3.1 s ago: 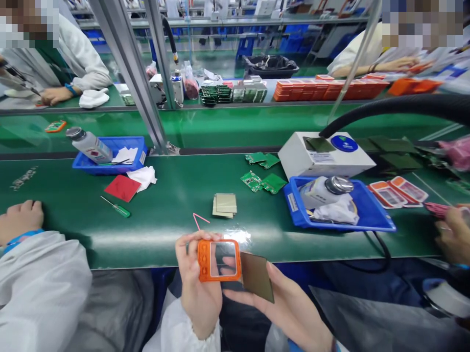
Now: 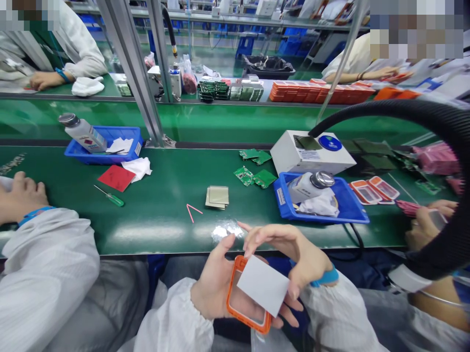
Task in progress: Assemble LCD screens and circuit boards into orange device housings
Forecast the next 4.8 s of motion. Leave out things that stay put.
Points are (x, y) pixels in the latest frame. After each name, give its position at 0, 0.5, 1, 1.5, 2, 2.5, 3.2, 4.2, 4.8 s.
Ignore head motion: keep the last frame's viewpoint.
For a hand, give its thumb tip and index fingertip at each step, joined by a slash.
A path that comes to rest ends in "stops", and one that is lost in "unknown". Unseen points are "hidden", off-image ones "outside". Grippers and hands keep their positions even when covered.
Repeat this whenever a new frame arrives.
orange device housing: (248, 296) (251, 296) (248, 288) (243, 284) (243, 287) (243, 281) (238, 268) (234, 270) (199, 283)
LCD screen with white backing: (263, 286) (255, 282) (250, 279) (244, 277) (244, 282) (243, 277) (237, 264) (231, 274) (199, 288)
left hand: (234, 233)/(284, 281) (234, 231)/(286, 288) (230, 229)/(280, 284) (228, 228)/(267, 283) (230, 229)/(278, 295) (228, 228)/(265, 270) (218, 224)/(240, 242) (218, 224)/(239, 241) (189, 285)/(211, 252)
right hand: (307, 313)/(257, 247) (294, 301)/(245, 249) (280, 296)/(236, 255) (256, 277)/(227, 251) (248, 282)/(232, 270) (246, 269)/(232, 265) (235, 281)/(232, 255) (233, 292)/(226, 270) (201, 211)/(202, 212)

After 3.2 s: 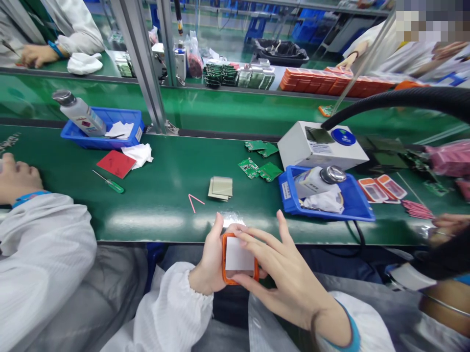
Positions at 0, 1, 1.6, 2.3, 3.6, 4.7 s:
orange device housing: (239, 259) (236, 261) (200, 272) (200, 274) (223, 285) (224, 288)
LCD screen with white backing: (239, 255) (233, 265) (200, 277) (201, 278) (223, 292) (225, 295)
pink connector strip: (197, 199) (197, 199) (197, 199) (196, 196) (228, 282) (219, 271)
left hand: (221, 215)/(243, 234) (220, 215)/(242, 233) (190, 274)/(212, 243) (203, 262)/(209, 242) (206, 325)/(228, 250) (204, 324)/(233, 255)
right hand: (237, 272)/(235, 247) (235, 283)/(229, 261) (203, 202)/(204, 203) (204, 203)/(201, 207) (244, 281)/(227, 276) (246, 274)/(232, 272)

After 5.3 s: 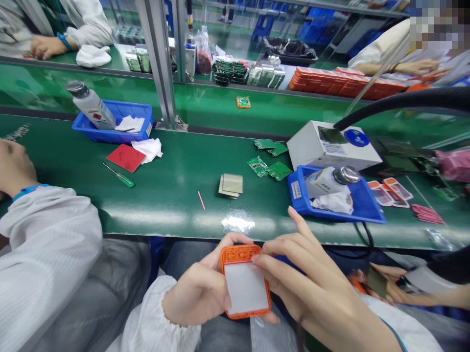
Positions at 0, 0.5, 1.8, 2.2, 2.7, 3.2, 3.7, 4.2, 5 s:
orange device housing: (245, 282) (243, 281) (239, 282) (232, 266) (230, 244) (235, 237) (234, 241) (237, 245) (234, 232)
LCD screen with white backing: (246, 287) (244, 287) (240, 288) (233, 272) (231, 250) (235, 242) (235, 245) (237, 249) (235, 236)
pink connector strip: (239, 262) (239, 262) (235, 262) (234, 251) (230, 232) (233, 227) (234, 228) (234, 233) (236, 218)
left hand: (225, 312)/(253, 247) (228, 306)/(249, 248) (231, 296)/(244, 250) (236, 257)/(236, 238) (239, 239)/(236, 224) (226, 250)/(240, 219) (220, 255)/(241, 220) (220, 262)/(243, 226) (235, 224)/(239, 208)
right hand: (274, 266)/(257, 265) (272, 270)/(257, 270) (271, 296)/(255, 286) (259, 277)/(247, 269) (250, 242)/(236, 240) (255, 237)/(242, 236) (257, 243)/(246, 242) (255, 244)/(242, 245) (268, 166)/(260, 164)

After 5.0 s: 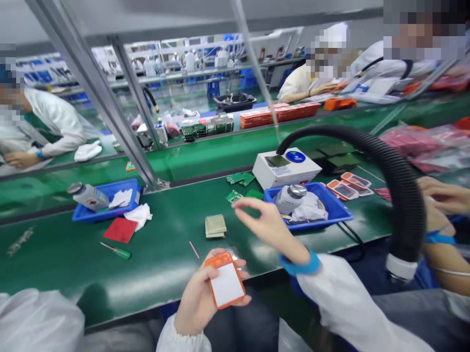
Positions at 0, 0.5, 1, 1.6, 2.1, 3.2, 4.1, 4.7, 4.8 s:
orange device housing: (225, 281) (225, 274) (224, 266) (250, 293) (243, 289) (227, 292) (233, 293) (233, 282) (234, 277)
LCD screen with white backing: (226, 285) (226, 277) (226, 270) (254, 304) (247, 298) hidden hidden hidden hidden
green circuit board: (235, 178) (230, 188) (222, 203) (250, 268) (245, 262) (236, 290) (240, 292) (234, 283) (234, 278)
right hand: (237, 209)/(232, 207) (223, 180)/(226, 174) (225, 189)/(227, 200) (257, 249)/(243, 238) (262, 285)/(243, 238) (247, 308)/(226, 262) (250, 313)/(225, 281) (241, 319)/(231, 277) (240, 310)/(233, 276)

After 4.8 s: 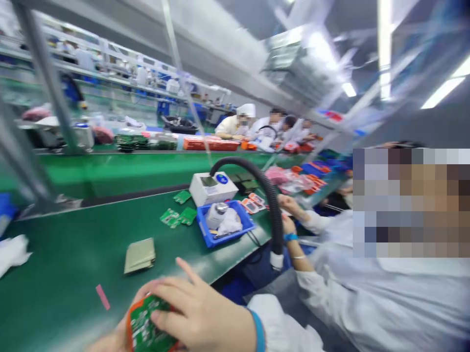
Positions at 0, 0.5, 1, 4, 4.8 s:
orange device housing: (151, 325) (178, 318) (213, 310) (188, 347) outside
LCD screen with white backing: hidden hidden (221, 308) (199, 341) outside

